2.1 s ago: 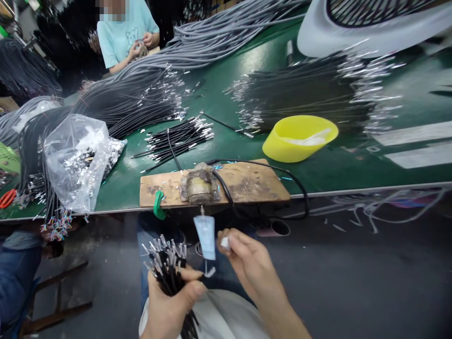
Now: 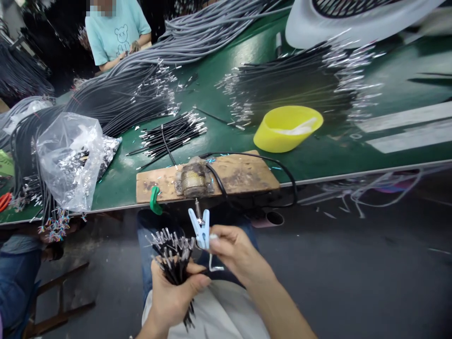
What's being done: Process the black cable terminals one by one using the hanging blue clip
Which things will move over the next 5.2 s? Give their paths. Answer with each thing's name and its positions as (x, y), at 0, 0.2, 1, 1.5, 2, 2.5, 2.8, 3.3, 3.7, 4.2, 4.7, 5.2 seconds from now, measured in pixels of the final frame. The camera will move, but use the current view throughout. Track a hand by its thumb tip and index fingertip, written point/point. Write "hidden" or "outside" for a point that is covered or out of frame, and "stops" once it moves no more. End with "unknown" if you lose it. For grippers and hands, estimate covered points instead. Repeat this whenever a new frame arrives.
bundle of black cables with silver tips: (176, 270) (169, 267) (169, 269) (170, 277) (176, 273) (176, 270) (175, 267) (168, 259) (170, 268) (178, 277) stops
left hand: (208, 274)/(206, 277) (203, 272)/(199, 272) (193, 265)/(193, 255) (194, 274)/(187, 271) (190, 264)/(183, 270) (201, 271)/(197, 277) (205, 273)/(200, 273) (201, 260)/(198, 264) (202, 271)/(195, 270) (195, 278)/(189, 273) (194, 270)/(186, 273) (194, 269)/(185, 275)
right hand: (208, 238)/(209, 245) (209, 209)/(189, 218) (214, 250)/(217, 255) (198, 258)/(199, 272) (200, 257)/(196, 262) (203, 256)/(198, 259) (207, 248)/(210, 253) (205, 214)/(188, 224) (220, 223)/(201, 225) (188, 268)/(186, 267) (200, 256)/(190, 260) (204, 264)/(198, 259)

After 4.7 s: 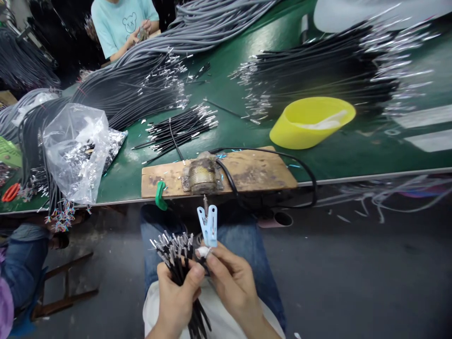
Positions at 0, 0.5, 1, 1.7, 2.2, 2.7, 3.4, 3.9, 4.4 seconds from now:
bundle of black cables with silver tips: (179, 271) (182, 271) (181, 269) (173, 266) (176, 257) (182, 272) (183, 271) (183, 268) (178, 263)
left hand: (198, 266)/(189, 268) (198, 266)/(189, 271) (207, 269)/(200, 275) (208, 274)/(200, 273) (210, 264)/(202, 262) (203, 268)/(202, 262) (201, 268)/(197, 273) (208, 265)/(204, 277) (209, 269)/(207, 269)
right hand: (206, 253)/(194, 257) (210, 262)/(203, 256) (215, 263)/(210, 270) (213, 210)/(197, 220) (219, 209)/(200, 217) (206, 258)/(207, 261) (210, 260)/(201, 254) (212, 258)/(211, 267) (213, 235)/(209, 240)

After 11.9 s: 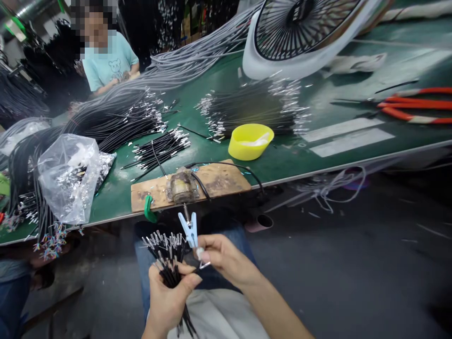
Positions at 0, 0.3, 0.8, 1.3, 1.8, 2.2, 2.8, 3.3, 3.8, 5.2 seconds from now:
bundle of black cables with silver tips: (170, 270) (159, 268) (164, 261) (173, 272) (181, 280) (177, 279) (173, 278) (170, 279) (165, 280) (170, 269)
left hand: (196, 272)/(193, 279) (189, 269)/(186, 269) (192, 257)/(194, 260) unknown
right hand: (199, 252)/(200, 256) (192, 212)/(183, 230) (191, 210)/(197, 230) (202, 254)/(204, 263) (191, 263)/(193, 274) (191, 258)/(197, 273) (201, 257)/(190, 258) (201, 264)/(193, 272) (195, 255)/(197, 271) (198, 264)/(197, 272)

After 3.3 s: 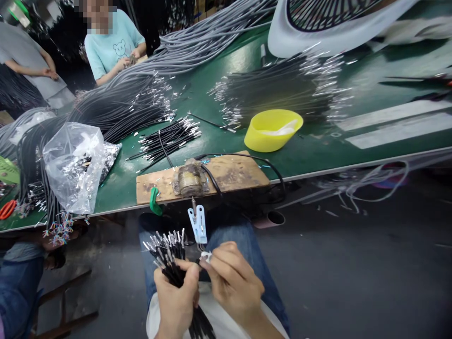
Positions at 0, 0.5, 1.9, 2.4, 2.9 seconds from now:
bundle of black cables with silver tips: (174, 271) (169, 272) (174, 262) (161, 264) (166, 252)
left hand: (193, 263)/(198, 272) (197, 265)/(202, 269) (196, 264)/(197, 273) (190, 268)/(189, 267) (196, 253)/(197, 257)
right hand: (208, 259)/(199, 267) (201, 250)/(203, 266) (205, 261)/(203, 267) (199, 206)/(192, 221) (204, 207)/(183, 218)

